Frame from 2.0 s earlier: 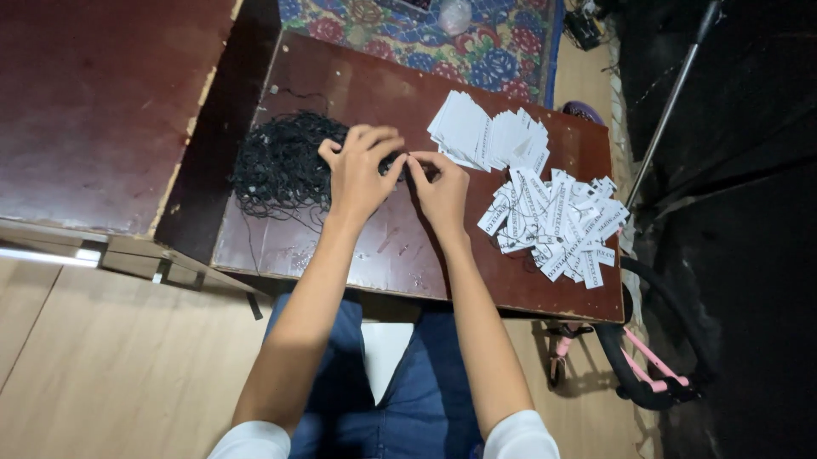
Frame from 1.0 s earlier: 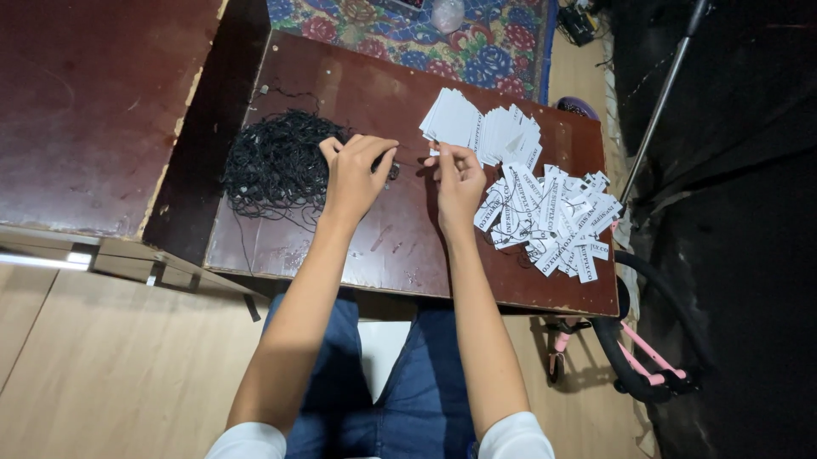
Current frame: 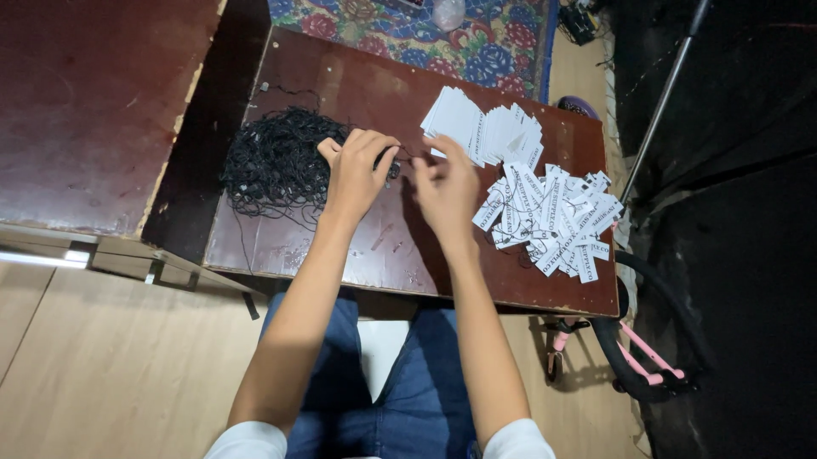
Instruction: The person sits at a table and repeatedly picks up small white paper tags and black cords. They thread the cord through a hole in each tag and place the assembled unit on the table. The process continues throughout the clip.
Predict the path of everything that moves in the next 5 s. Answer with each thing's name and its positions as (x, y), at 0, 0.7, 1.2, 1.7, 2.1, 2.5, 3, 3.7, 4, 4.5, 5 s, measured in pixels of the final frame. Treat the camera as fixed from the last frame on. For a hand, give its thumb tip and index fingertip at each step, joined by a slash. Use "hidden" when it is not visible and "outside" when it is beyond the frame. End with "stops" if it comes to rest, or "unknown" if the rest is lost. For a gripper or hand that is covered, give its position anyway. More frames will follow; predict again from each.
white paper tag: hidden hidden hidden hidden hidden hidden (424, 132) (432, 201) (431, 202) (422, 208) (411, 203)
thin black cord: (405, 156) (402, 184) hidden hidden hidden hidden hidden (404, 236) (400, 240) (399, 241) (432, 202)
left hand: (395, 150)/(393, 148) (384, 143)/(393, 117) (443, 145)/(452, 136) (465, 152)/(460, 158) (470, 154)/(467, 157) (480, 144)/(478, 142) (444, 126)/(427, 126) (435, 191)/(443, 168) (431, 190)/(440, 174) (430, 187)/(437, 180) (430, 195)/(436, 195)
right hand: (420, 164)/(428, 147) (417, 187)/(420, 186) (381, 209)/(388, 204) (387, 218)/(398, 217) (387, 216)/(398, 215) (390, 210)/(401, 209) (447, 177)/(444, 172) (447, 185)/(458, 176) (448, 186)/(456, 178) (441, 190)/(443, 180) (437, 197)/(440, 195)

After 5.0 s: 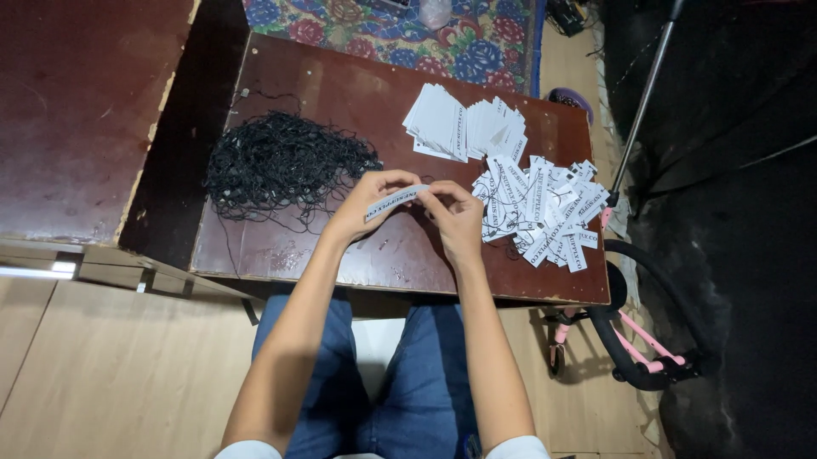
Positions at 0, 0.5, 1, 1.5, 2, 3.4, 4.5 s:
white paper tag: (396, 200) (393, 179) (393, 185) (404, 180) (409, 187) (536, 173) hidden
thin black cord: (416, 199) (390, 169) (367, 165) (391, 190) (400, 201) (457, 193) hidden
left hand: (414, 191)/(420, 192) (360, 144)/(371, 146) (308, 137)/(315, 138) (377, 178)/(383, 172) (392, 199)/(393, 187) (396, 201)/(397, 190) (363, 180)/(368, 150)
right hand: (422, 194)/(425, 191) (423, 193)/(426, 191) (424, 192)/(427, 190) (431, 185)/(434, 180) (442, 182)/(448, 171) (534, 173)/(552, 166) (439, 181)/(441, 175)

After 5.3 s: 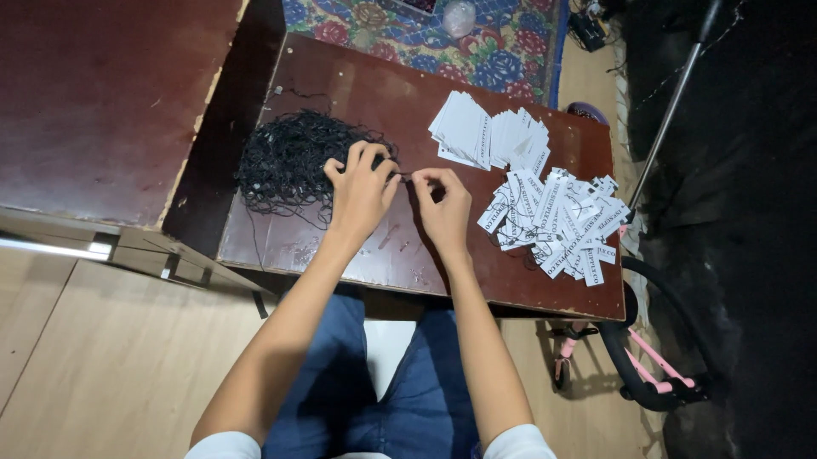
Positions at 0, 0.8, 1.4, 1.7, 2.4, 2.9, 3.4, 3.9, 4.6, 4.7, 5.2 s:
white paper tag: hidden hidden hidden hidden hidden hidden hidden hidden (461, 109) (464, 121) (432, 206)
thin black cord: (405, 176) (419, 173) (424, 179) (424, 181) (440, 199) (437, 191) (441, 206) (445, 206) (450, 204) stops
left hand: (396, 180)/(395, 172) (390, 174)/(390, 165) (400, 201)/(415, 158) (416, 196)/(416, 180) (405, 177)/(404, 172) (432, 200)/(433, 190) (459, 160)/(475, 153) (469, 159)/(471, 159) (473, 97)/(481, 85) (463, 101)/(483, 98) (441, 190)/(448, 168)
right hand: (418, 178)/(420, 176) (447, 171)/(450, 174) (441, 174)/(450, 168) (437, 176)/(445, 168) (479, 206)/(481, 197) (438, 198)/(439, 186) (445, 197)/(445, 196) (450, 196)/(450, 195) (458, 194)/(457, 194) stops

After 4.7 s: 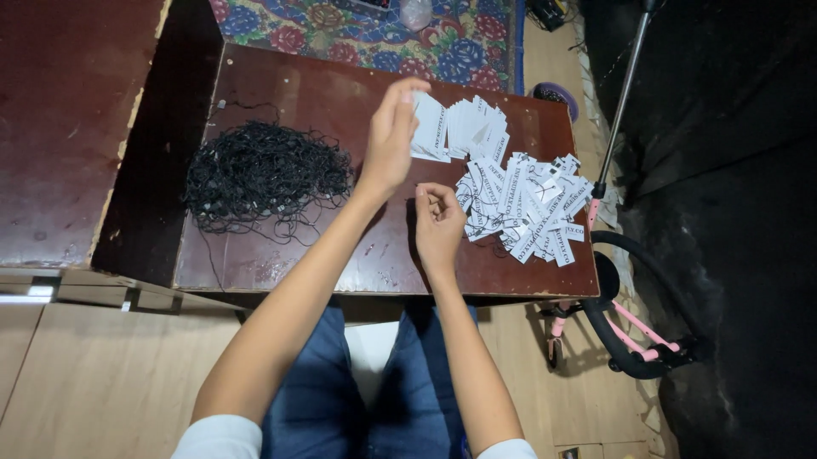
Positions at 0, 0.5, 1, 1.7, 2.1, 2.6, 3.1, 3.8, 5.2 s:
white paper tag: (412, 117) (395, 206) (394, 207) (401, 218) (388, 217) (387, 200) (387, 198) (412, 192) (418, 190)
thin black cord: (414, 201) (418, 206) (413, 210) (407, 199) (404, 196) (388, 178) (379, 175) (368, 190) (405, 205)
left hand: (408, 97)/(429, 91) (401, 189)/(406, 166) (401, 195)/(400, 179) (398, 196)/(404, 189) (395, 187)/(401, 188) (363, 167)/(374, 168) (343, 161)/(351, 161) (334, 161)/(337, 161) (401, 199)/(398, 193)
right hand: (420, 191)/(419, 190) (425, 190)/(424, 188) (422, 193)/(421, 193) (412, 197)/(413, 195) (406, 198)/(409, 189) (419, 196)/(420, 192) (419, 195)/(421, 191) (446, 190)/(443, 186) (423, 194)/(419, 199)

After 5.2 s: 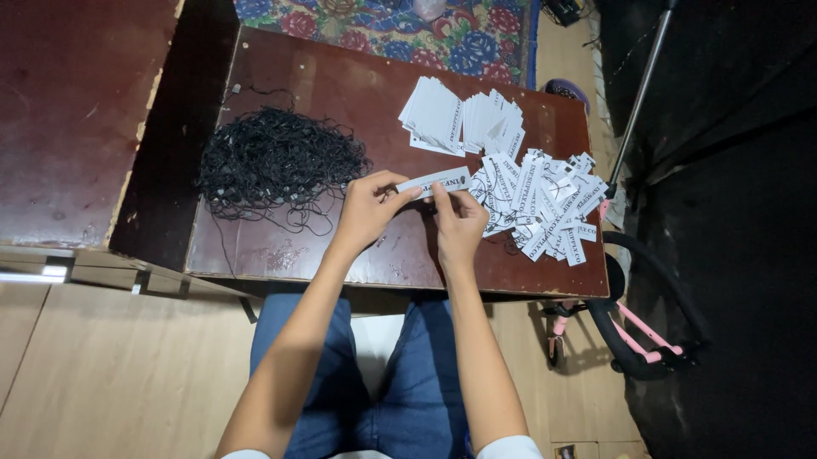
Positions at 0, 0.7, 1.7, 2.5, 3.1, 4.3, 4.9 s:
white paper tag: (433, 184) (446, 183) (493, 176) (531, 192) stops
thin black cord: (419, 199) (427, 196) (439, 194) hidden hidden hidden hidden
thin black cord: hidden hidden hidden (380, 187) (396, 182) (430, 183) (401, 195)
left hand: (416, 192)/(413, 186) (410, 187)/(410, 176) (415, 192)/(418, 179) (341, 162)/(346, 150) (390, 185)/(393, 163) (383, 169)/(384, 165) (349, 153)/(350, 149)
right hand: (437, 188)/(433, 193) (478, 184)/(465, 183) (528, 171)/(518, 174) (562, 180)/(579, 174) (400, 188)/(403, 176) (484, 173)/(488, 170) (469, 204)/(472, 202)

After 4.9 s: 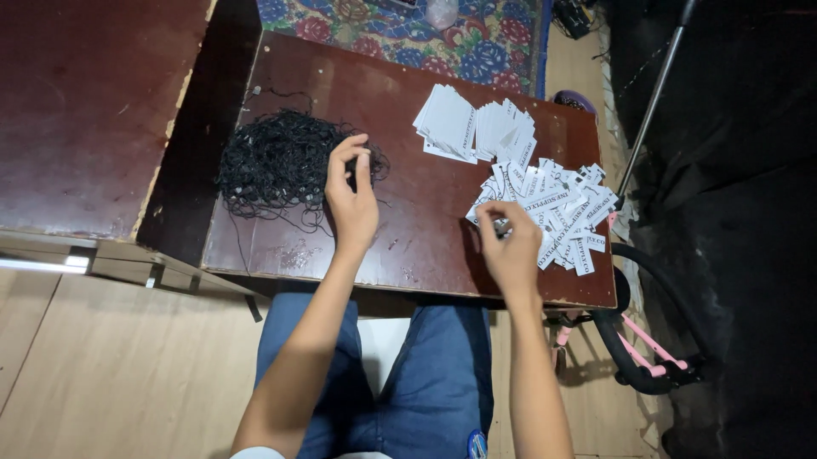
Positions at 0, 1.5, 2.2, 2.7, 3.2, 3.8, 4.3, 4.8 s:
white paper tag: hidden (468, 148) (485, 144) (434, 180) (425, 188) (429, 192) (432, 194) (436, 197)
thin black cord: (415, 199) (404, 212) stops
left hand: (366, 157)/(367, 153) (388, 163)/(393, 159) (399, 170)/(402, 166) (403, 174)/(406, 170) (405, 176)/(411, 172) (408, 179)/(415, 173) (409, 180)/(416, 177) (413, 184)/(421, 178)
right hand: (481, 210)/(484, 208) (460, 157)/(466, 149) (492, 146)/(502, 139) (435, 186)/(439, 177) (417, 192)/(421, 182) (416, 192)/(421, 178) (420, 188)/(426, 176) (421, 187)/(428, 181)

